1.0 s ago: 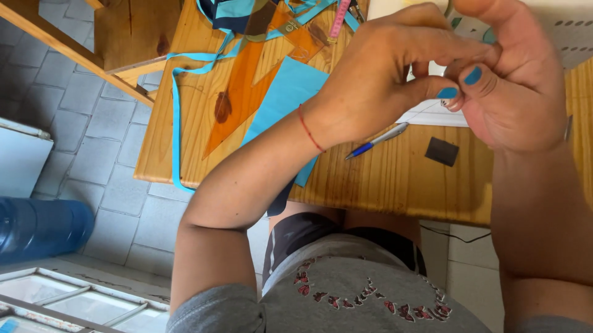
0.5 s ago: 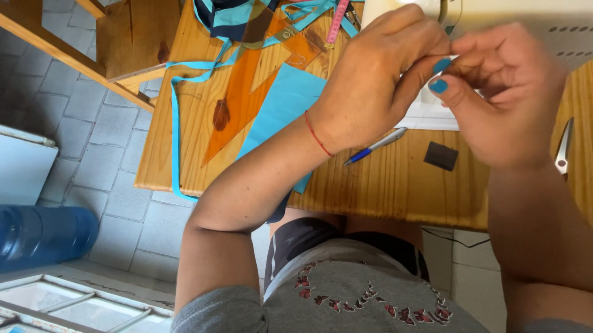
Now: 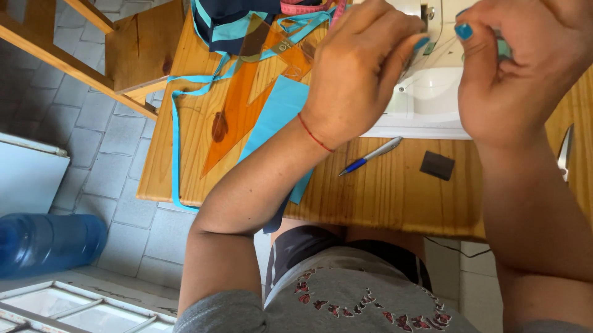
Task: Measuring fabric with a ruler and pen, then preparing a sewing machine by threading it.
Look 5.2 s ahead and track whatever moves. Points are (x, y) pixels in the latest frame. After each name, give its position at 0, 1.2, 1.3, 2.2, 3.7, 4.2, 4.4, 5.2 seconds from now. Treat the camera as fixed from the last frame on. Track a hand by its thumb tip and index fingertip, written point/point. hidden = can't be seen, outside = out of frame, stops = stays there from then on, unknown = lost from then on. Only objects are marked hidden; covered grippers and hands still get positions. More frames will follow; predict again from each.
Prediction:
thin sewing thread: (441, 46) (430, 46) (435, 45) (440, 50) (427, 11) (383, 106) (394, 120) (389, 133)
left hand: (413, 34)/(417, 35) (415, 26)/(425, 1) (425, 28)/outside (429, 22)/(413, 31) unknown
right hand: (472, 14)/(463, 26) (456, 9)/(455, 18) (462, 5)/(461, 11) (458, 19)/(459, 26) (495, 26)/(491, 15) (404, 94)/(390, 82) (385, 151)/(373, 152) (397, 90)/(395, 93)

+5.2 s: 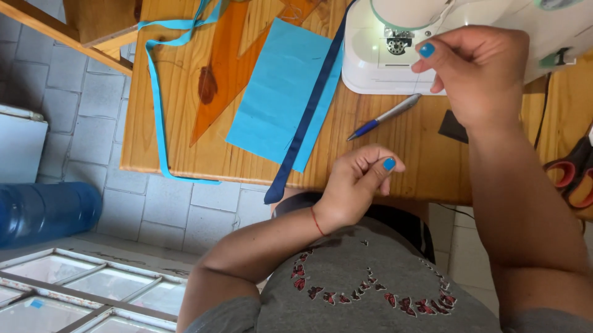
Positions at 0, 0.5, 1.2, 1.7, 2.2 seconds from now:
blue and silver pen: (384, 117) (384, 117) (381, 124) outside hidden
left hand: (393, 160)/(402, 168) (382, 142)/(388, 145) (321, 156)/(339, 144) (327, 148)/(334, 144) (353, 189)/(368, 178)
right hand: (424, 42)/(420, 46) (428, 31)/(418, 42) (404, 116)/(388, 117) (585, 111)/(566, 99) unknown

